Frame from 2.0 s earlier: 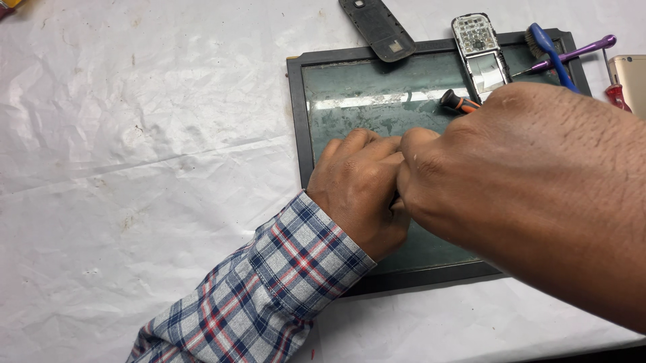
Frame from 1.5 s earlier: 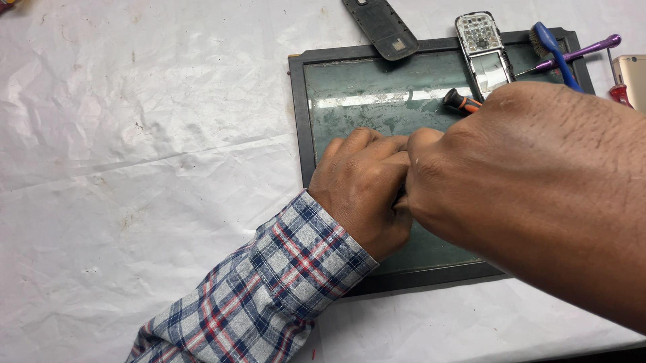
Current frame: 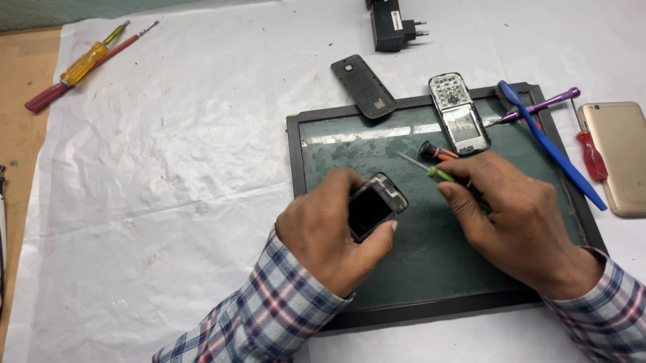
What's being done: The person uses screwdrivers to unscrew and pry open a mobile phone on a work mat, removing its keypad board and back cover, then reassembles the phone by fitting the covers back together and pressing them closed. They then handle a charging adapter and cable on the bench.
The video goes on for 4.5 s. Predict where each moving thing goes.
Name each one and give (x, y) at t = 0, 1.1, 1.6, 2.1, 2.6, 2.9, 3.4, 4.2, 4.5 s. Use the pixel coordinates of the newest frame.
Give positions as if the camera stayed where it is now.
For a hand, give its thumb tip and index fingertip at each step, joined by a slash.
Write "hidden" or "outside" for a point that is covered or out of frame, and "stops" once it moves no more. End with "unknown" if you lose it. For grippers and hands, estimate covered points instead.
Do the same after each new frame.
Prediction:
Nokia keypad phone body: (371, 209) (359, 174) (354, 184) (352, 210) (349, 210) (350, 211) (348, 212) (342, 212) (340, 209)
green and black screwdriver: (450, 183) (445, 181) (436, 191) (443, 200) (441, 200) (442, 200) (446, 200) (455, 188) (455, 188)
left hand: (384, 227)/(354, 190) (331, 134)/(376, 135) (319, 148)/(369, 151) (318, 176)/(367, 185) (317, 177)/(365, 185) (317, 178)/(364, 187) (317, 185)/(362, 189) (311, 195)/(348, 184) (309, 194)/(347, 178)
right hand: (439, 189)/(442, 165) (452, 168)/(455, 145) (449, 185)/(451, 168) (445, 208)/(450, 194) (437, 208)/(441, 194) (434, 210)/(438, 194) (439, 212)/(441, 190) (342, 125)/(368, 98) (362, 117)/(376, 110)

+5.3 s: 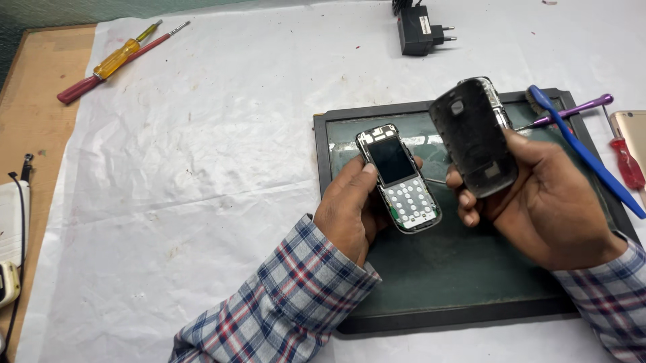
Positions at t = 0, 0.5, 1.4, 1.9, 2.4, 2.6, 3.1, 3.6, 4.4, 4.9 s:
Nokia keypad phone body: (398, 178) (406, 177) (411, 170) (418, 151) (393, 152) (395, 164) (399, 185) (404, 182) (400, 185) (401, 189)
black phone back cover: (473, 139) (472, 144) (415, 173) (459, 139) (420, 178) stops
phone front cover with keypad: (499, 109) (499, 109) (499, 109) (499, 109) (499, 109) (499, 109) (489, 112) (486, 104) (527, 106) (531, 99)
left hand: (367, 164)/(399, 151) (383, 177)/(396, 157) (402, 185)/(409, 140) (402, 161)/(402, 125) (388, 146)/(390, 119) (392, 167)/(388, 136) (395, 194)/(393, 152) (401, 191)/(399, 146) (392, 192)/(395, 151) (388, 192)/(397, 152)
right hand: (515, 136)/(460, 140) (498, 179)/(473, 140) (432, 211)/(451, 156) (471, 148)/(497, 101) (465, 149)/(492, 106) (494, 121)/(535, 85) (490, 138)/(536, 111) (494, 131)/(533, 96) (569, 96)/(614, 50) (565, 95)/(637, 39)

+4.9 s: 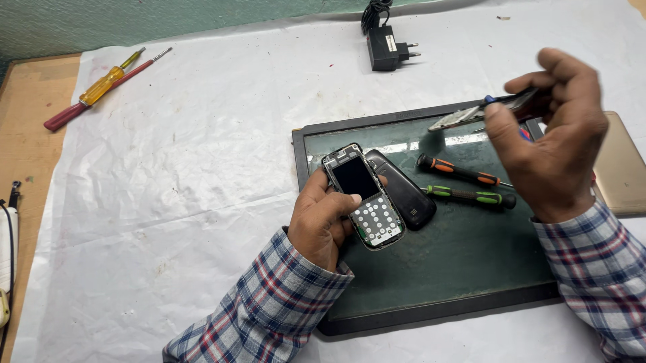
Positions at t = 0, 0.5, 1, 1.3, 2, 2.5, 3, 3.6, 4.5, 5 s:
Nokia keypad phone body: (363, 197) (353, 201) (360, 195) (372, 186) (369, 196) (387, 167) (400, 139) (396, 138) (406, 147) (429, 159)
phone front cover with keypad: (479, 111) (487, 116) (489, 95) (504, 81) (467, 119) (427, 146) (408, 151) (404, 151) (402, 147) (429, 168)
left hand: (351, 199)/(360, 163) (376, 207)/(360, 171) (358, 194)/(361, 162) (336, 157)/(372, 149) (346, 163)/(358, 143) (376, 156)/(376, 124) (390, 135)/(384, 104) (391, 133)/(386, 106) (388, 139)/(391, 132) (415, 163)/(411, 148)
right hand: (494, 109)/(542, 62) (481, 108)/(529, 65) (460, 114)/(484, 78) (510, 82)/(485, 68) (510, 102)/(449, 114) (448, 172)/(435, 126) (420, 178)/(415, 122) (416, 179)/(409, 125) (427, 177)/(415, 147) (447, 171)/(439, 149)

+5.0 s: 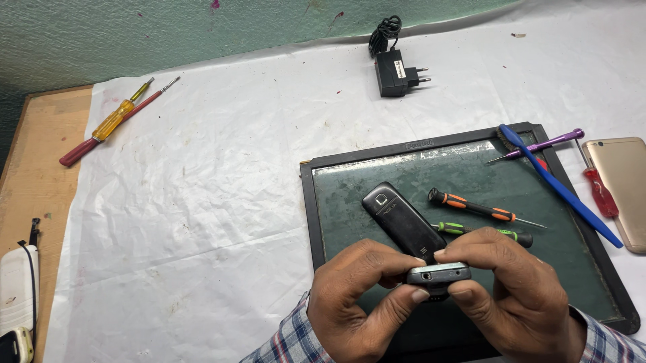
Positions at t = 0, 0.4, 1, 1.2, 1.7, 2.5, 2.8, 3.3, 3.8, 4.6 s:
Nokia keypad phone body: (438, 278) (436, 277) (423, 269) (424, 269) (424, 259) (417, 268) (417, 258) (423, 271) (433, 278) (441, 299)
phone front cover with keypad: (438, 266) (436, 266) (423, 259) (424, 262) (424, 252) (419, 261) (420, 252) (426, 265) (436, 272) (439, 290)
left hand: (422, 292)/(418, 269) (424, 295)/(418, 266) (411, 282)/(406, 246) (407, 278)/(406, 253) (395, 271)/(393, 243) (408, 278)/(404, 261) (398, 265)/(394, 251) (416, 281)/(411, 260) (419, 292)/(418, 264) (445, 318)/(429, 290)
right hand: (457, 291)/(448, 257) (451, 292)/(447, 262) (433, 287)/(436, 253) (431, 289)/(436, 252) (444, 278)/(446, 243) (435, 286)/(440, 255) (447, 281)/(452, 239) (445, 295)/(447, 262) (449, 305)/(456, 258) (444, 323)/(454, 282)

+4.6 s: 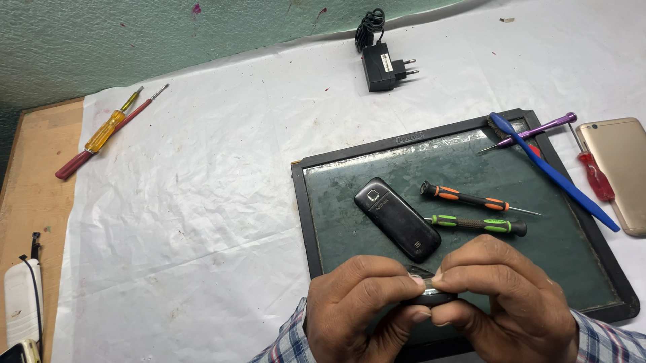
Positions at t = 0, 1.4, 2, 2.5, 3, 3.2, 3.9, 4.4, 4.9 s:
Nokia keypad phone body: (428, 291) (420, 286) (407, 261) (402, 267) (404, 273) (410, 265) (406, 257) (402, 273) (404, 285)
phone front cover with keypad: (426, 282) (425, 272) (413, 248) (404, 248) (406, 249) (413, 246) (407, 238) (404, 254) hidden
left hand: (432, 310)/(416, 283) (427, 289)/(415, 265) (387, 262)/(382, 244) (409, 267)/(398, 239) (408, 261)/(396, 248) (398, 259)/(389, 246) (390, 251)/(381, 225) (394, 291)/(398, 250) (403, 319)/(405, 267)
right hand: (433, 315)/(441, 274) (429, 296)/(426, 264) (422, 273)/(424, 234) (417, 271)/(419, 236) (409, 270)/(417, 245) (418, 274)/(426, 231) (427, 252)/(430, 230) (422, 241)/(425, 235) (382, 247)/(403, 195)

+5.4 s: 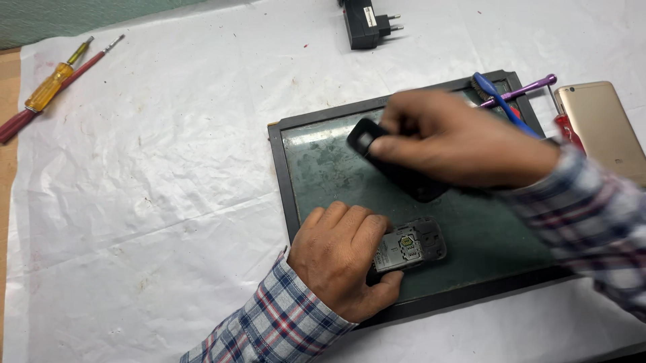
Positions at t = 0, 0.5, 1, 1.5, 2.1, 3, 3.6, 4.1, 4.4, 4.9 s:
Nokia keypad phone body: (394, 249) (403, 243) (403, 243) (403, 243) (403, 243) (405, 244) (354, 207) (372, 218) (371, 218) (337, 190)
black phone back cover: (398, 161) (460, 103) (501, 67) (450, 94) (452, 84) (464, 101) (464, 101) (464, 101) (464, 96) (497, 39)
orange and black screwdriver: (447, 150) (447, 150) (447, 150) (447, 150) (447, 150) (447, 150) (504, 96) (464, 148) stops
left hand: (392, 277)/(382, 230) (311, 206)/(308, 193) (320, 196)/(316, 175) (294, 173)/(296, 160) (277, 149)/(270, 125) (418, 261)/(400, 201) (393, 212)/(361, 166) (402, 221)/(381, 175) (400, 220)/(378, 174) (375, 194)/(333, 158)
right hand: (383, 149)/(395, 144) (453, 109)/(459, 100) (493, 76)/(494, 64) (457, 108)/(448, 97) (452, 108)/(447, 94) (480, 163)/(484, 141) (545, 116)/(542, 110) (515, 119)/(508, 98) (535, 81)/(538, 69) (537, 64)/(544, 56)

